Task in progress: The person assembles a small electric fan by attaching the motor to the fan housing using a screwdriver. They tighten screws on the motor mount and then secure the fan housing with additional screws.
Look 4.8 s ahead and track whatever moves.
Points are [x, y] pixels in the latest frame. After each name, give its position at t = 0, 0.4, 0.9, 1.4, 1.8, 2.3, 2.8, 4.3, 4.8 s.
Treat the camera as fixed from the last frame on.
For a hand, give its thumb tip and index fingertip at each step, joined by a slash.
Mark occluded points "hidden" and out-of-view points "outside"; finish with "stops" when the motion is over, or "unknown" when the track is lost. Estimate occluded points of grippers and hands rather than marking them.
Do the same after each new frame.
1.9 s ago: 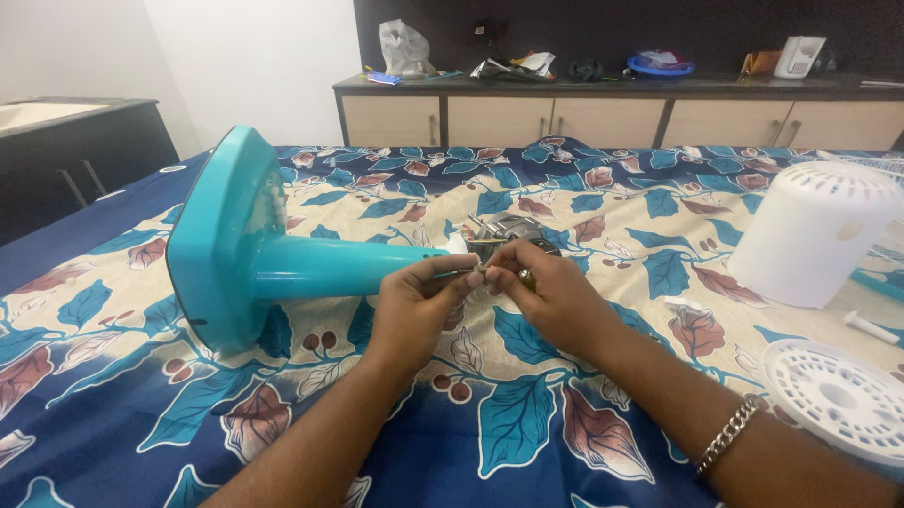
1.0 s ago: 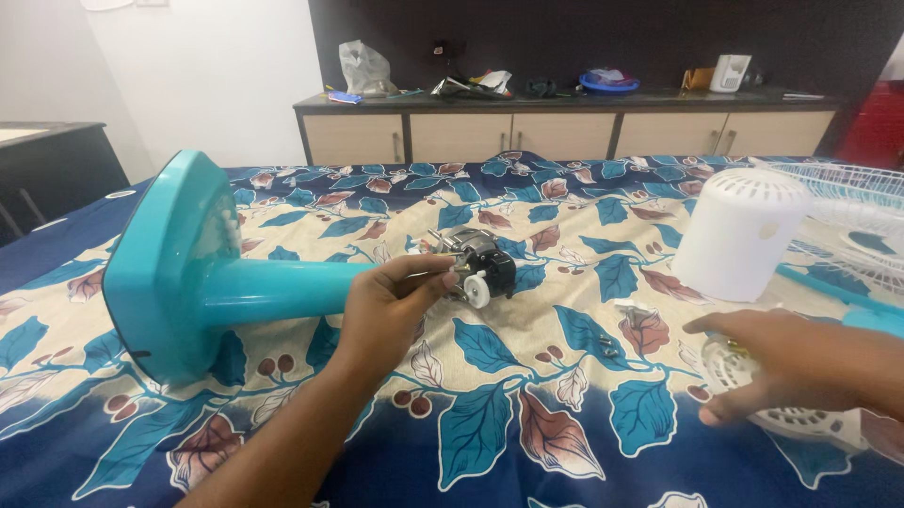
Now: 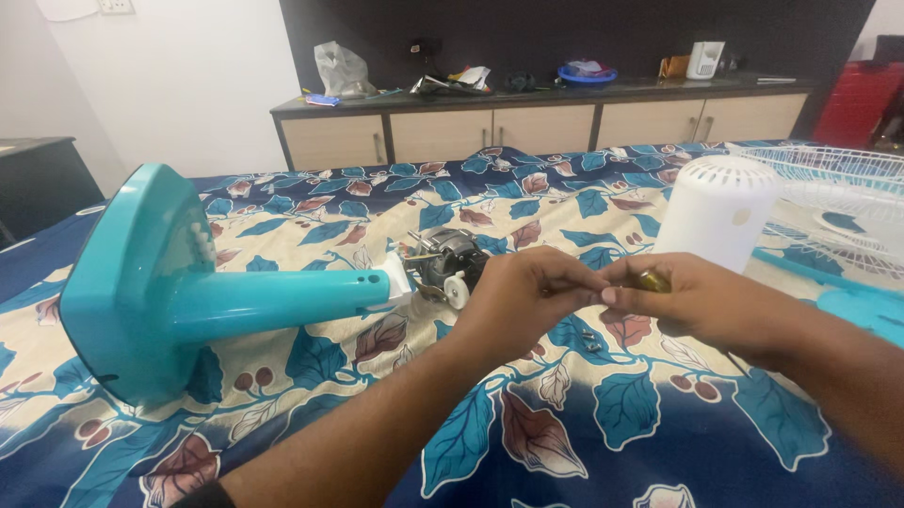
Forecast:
yellow screwdriver: [655, 284] [703, 256] [709, 269] [651, 279] [694, 277] hidden hidden [820, 270] [597, 227]
long metal bolt: [520, 279] [561, 285] [542, 295] [524, 303] hidden hidden hidden [705, 308] [705, 308]
small white wing knob: [607, 298] [607, 298] [607, 298] [620, 295] [680, 286] [691, 289] [691, 289] [691, 289] hidden
bunch of small screws: [589, 340] [589, 340] [589, 340] [589, 340] [589, 340] [592, 344] [615, 331] [721, 326] hidden
left hand: [595, 302]/[598, 291] [584, 298]/[588, 284] [554, 307]/[553, 297] [551, 321]/[549, 288] [570, 332]/[572, 301] [552, 337]/[560, 296] [551, 340]/[555, 297] [554, 333]/[562, 307] [446, 243]/[459, 192]
right hand: [607, 295]/[604, 289] [668, 286]/[669, 272] [676, 299]/[670, 278] [636, 303]/[626, 281] [664, 311]/[663, 281] [596, 354]/[574, 347] [627, 348]/[614, 340] [785, 312]/[770, 295] [558, 236]/[555, 241]

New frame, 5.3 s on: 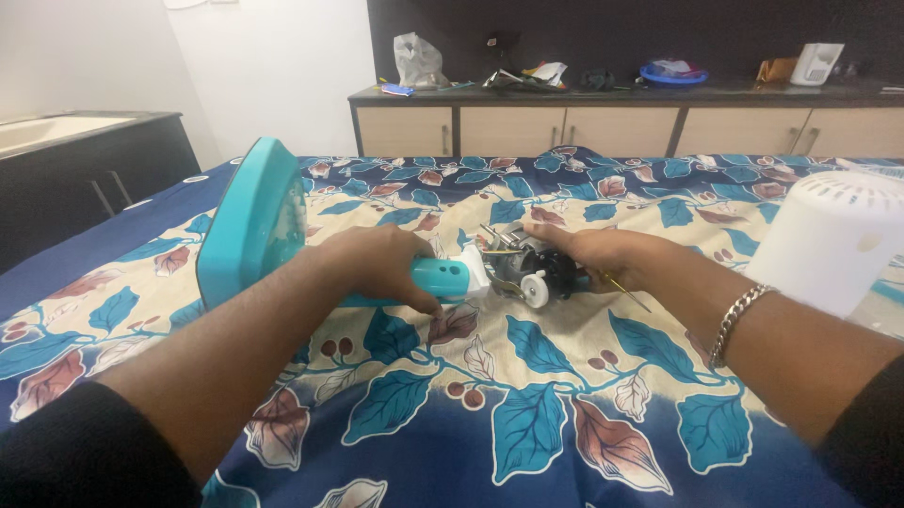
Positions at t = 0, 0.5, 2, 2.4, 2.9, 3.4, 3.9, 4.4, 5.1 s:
teal fan base with black underside: [261, 229] [266, 231] [347, 246] [335, 241] [371, 187] [376, 241] [358, 245] [356, 253] [475, 316]
metal fan motor: [537, 265] [529, 265] [593, 261] [595, 264] [611, 246] [616, 253] [606, 255] [600, 248] [596, 229]
yellow screwdriver: [616, 284] hidden hidden hidden [633, 213] [646, 234] [658, 254] [654, 239] [658, 226]
left hand: [428, 319]/[421, 264] [414, 333]/[427, 274] [373, 226]/[356, 168] [335, 225]/[305, 176] [365, 209]/[332, 136] [385, 224]/[357, 157] [336, 189]/[382, 169] [331, 220]/[399, 210] [446, 274]/[500, 207]
right hand: [528, 226]/[531, 263] [514, 300]/[540, 223] [586, 276]/[599, 226] [586, 281]/[599, 225] [604, 266]/[611, 208] [609, 271]/[609, 224] [615, 281]/[654, 245] [613, 261]/[623, 240] [627, 243]/[630, 216]

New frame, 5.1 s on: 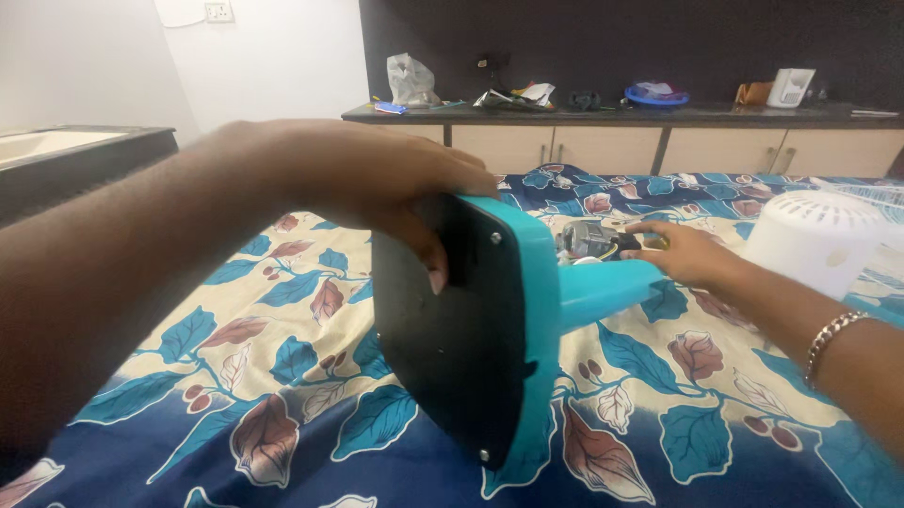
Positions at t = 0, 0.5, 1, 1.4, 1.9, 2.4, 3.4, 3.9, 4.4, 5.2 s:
teal fan base with black underside: [473, 325] [614, 318] [630, 324] [613, 313] [562, 309] [530, 278] [480, 276] [481, 280] [484, 267] [400, 196]
metal fan motor: [593, 243] hidden hidden hidden hidden [436, 197] [355, 239] [363, 263] stops
yellow screwdriver: [654, 241] [819, 236] [811, 314] [781, 271] [720, 264] [667, 230] [611, 302] [644, 255] [515, 244] [513, 307]
small silver screw: hidden [496, 335] [507, 343] [503, 372] [458, 373] [446, 350] [404, 354] [405, 358] [454, 350] [408, 291]
left hand: [445, 284]/[499, 220] [625, 294]/[647, 214] [617, 171]/[589, 162] [512, 255]/[511, 199] [499, 246]/[490, 210] [444, 216]/[427, 189] [388, 227]/[350, 228] [432, 282]/[416, 258] [428, 263]/[432, 242] [386, 270]/[403, 257]
right hand: [624, 258]/[627, 230] [818, 153]/[732, 210] [718, 324]/[738, 299] [708, 271]/[694, 262] [658, 269]/[647, 248] [613, 237]/[602, 205] [575, 212]/[543, 210] [662, 223]/[628, 203] [538, 232]/[513, 237] [519, 307]/[501, 296]

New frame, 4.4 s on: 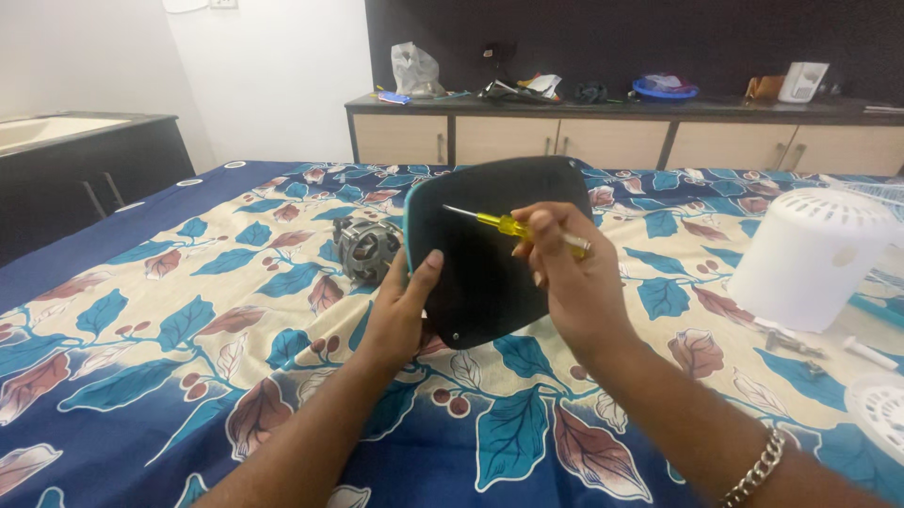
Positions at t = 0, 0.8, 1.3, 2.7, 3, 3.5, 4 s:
teal fan base with black underside: [487, 254] [405, 182] [466, 197] [493, 211] [508, 226] [489, 212] [470, 203]
yellow screwdriver: [520, 230] [516, 294] [526, 311] [519, 309] [514, 298] [514, 293] [482, 303]
small silver screw: [456, 336] [411, 277] [461, 292] hidden [476, 313] [467, 306] [455, 298]
left hand: [432, 249]/[437, 229] [390, 255]/[407, 244] [446, 268]/[423, 246] [464, 279]/[441, 260] [472, 286]/[451, 258] [457, 274]/[441, 257] [439, 266]/[423, 250]
right hand: [543, 218]/[517, 223] [522, 293]/[504, 283] [513, 298]/[523, 304] [480, 311]/[519, 300] [498, 290]/[503, 294] [497, 307]/[526, 277] [477, 323]/[471, 261]

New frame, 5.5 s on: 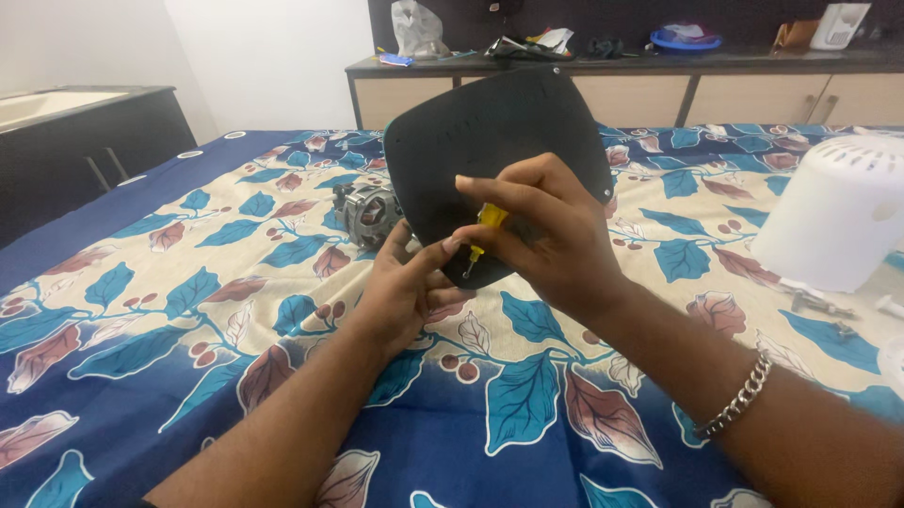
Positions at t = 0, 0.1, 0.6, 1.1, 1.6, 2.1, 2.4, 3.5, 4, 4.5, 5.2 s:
teal fan base with black underside: [494, 162] [486, 157] [468, 150] [474, 155] [478, 158] [479, 157] [482, 156] [482, 157] [479, 155] [490, 165] [497, 181]
yellow screwdriver: [484, 230] [478, 227] [468, 251] [482, 233] [477, 242] [480, 247] [481, 258] [492, 243] [493, 251] [504, 242] [523, 232]
small silver screw: [466, 275] [460, 269] [445, 257] [448, 262] [452, 263] [453, 262] [456, 262] [456, 262] [455, 260] [456, 263] hidden
left hand: [447, 243]/[433, 212] [439, 237]/[428, 208] [426, 223]/[418, 206] [430, 228]/[418, 206] [433, 230]/[423, 206] [437, 231]/[423, 207] [439, 228]/[424, 205] [438, 229]/[424, 207] [436, 228]/[425, 205] [446, 234]/[432, 213] [444, 235]/[434, 218]
right hand: [468, 239]/[465, 182] [467, 239]/[464, 177] [474, 264]/[455, 223] [475, 250]/[467, 190] [469, 263]/[459, 212] [489, 259]/[468, 210] [474, 275]/[459, 222] [484, 263]/[483, 204] [517, 263]/[487, 222] [461, 268]/[472, 244] [504, 257]/[505, 240]

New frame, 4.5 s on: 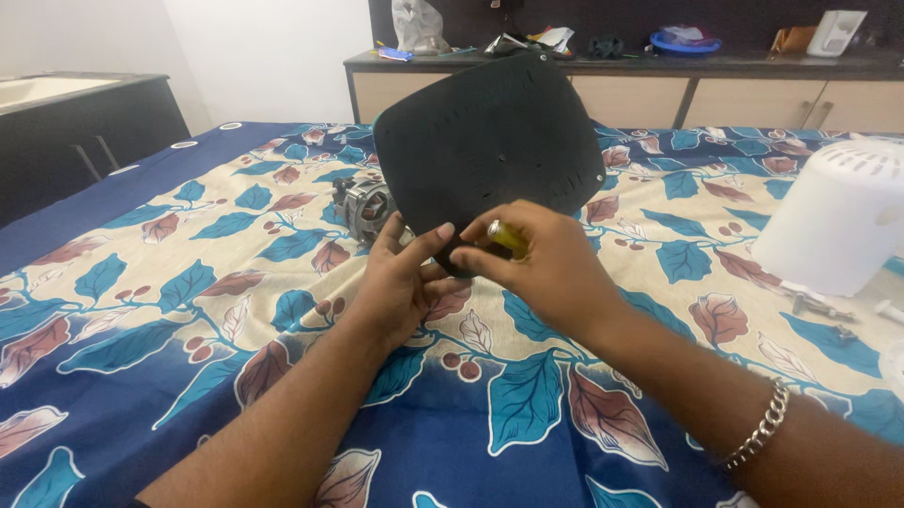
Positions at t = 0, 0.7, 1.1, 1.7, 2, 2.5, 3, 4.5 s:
teal fan base with black underside: [490, 158] [498, 174] [456, 157] [450, 151] [460, 131] [430, 150] [413, 153] [437, 157]
yellow screwdriver: [504, 237] [524, 227] [640, 245] [583, 193] [579, 217] [559, 223] [620, 167] [609, 188]
left hand: [445, 228]/[430, 207] [442, 229]/[432, 212] [385, 203]/[391, 195] [361, 201]/[383, 197] [389, 206]/[401, 192] [473, 211]/[463, 202] [473, 219]/[463, 202] [492, 230]/[478, 212]
right hand: [460, 263]/[472, 239] [504, 252]/[505, 235] [621, 274]/[625, 268] [565, 190]/[559, 209] [546, 189]/[538, 210] [530, 208]/[520, 221] [627, 149]/[612, 160] [575, 196]/[624, 146]

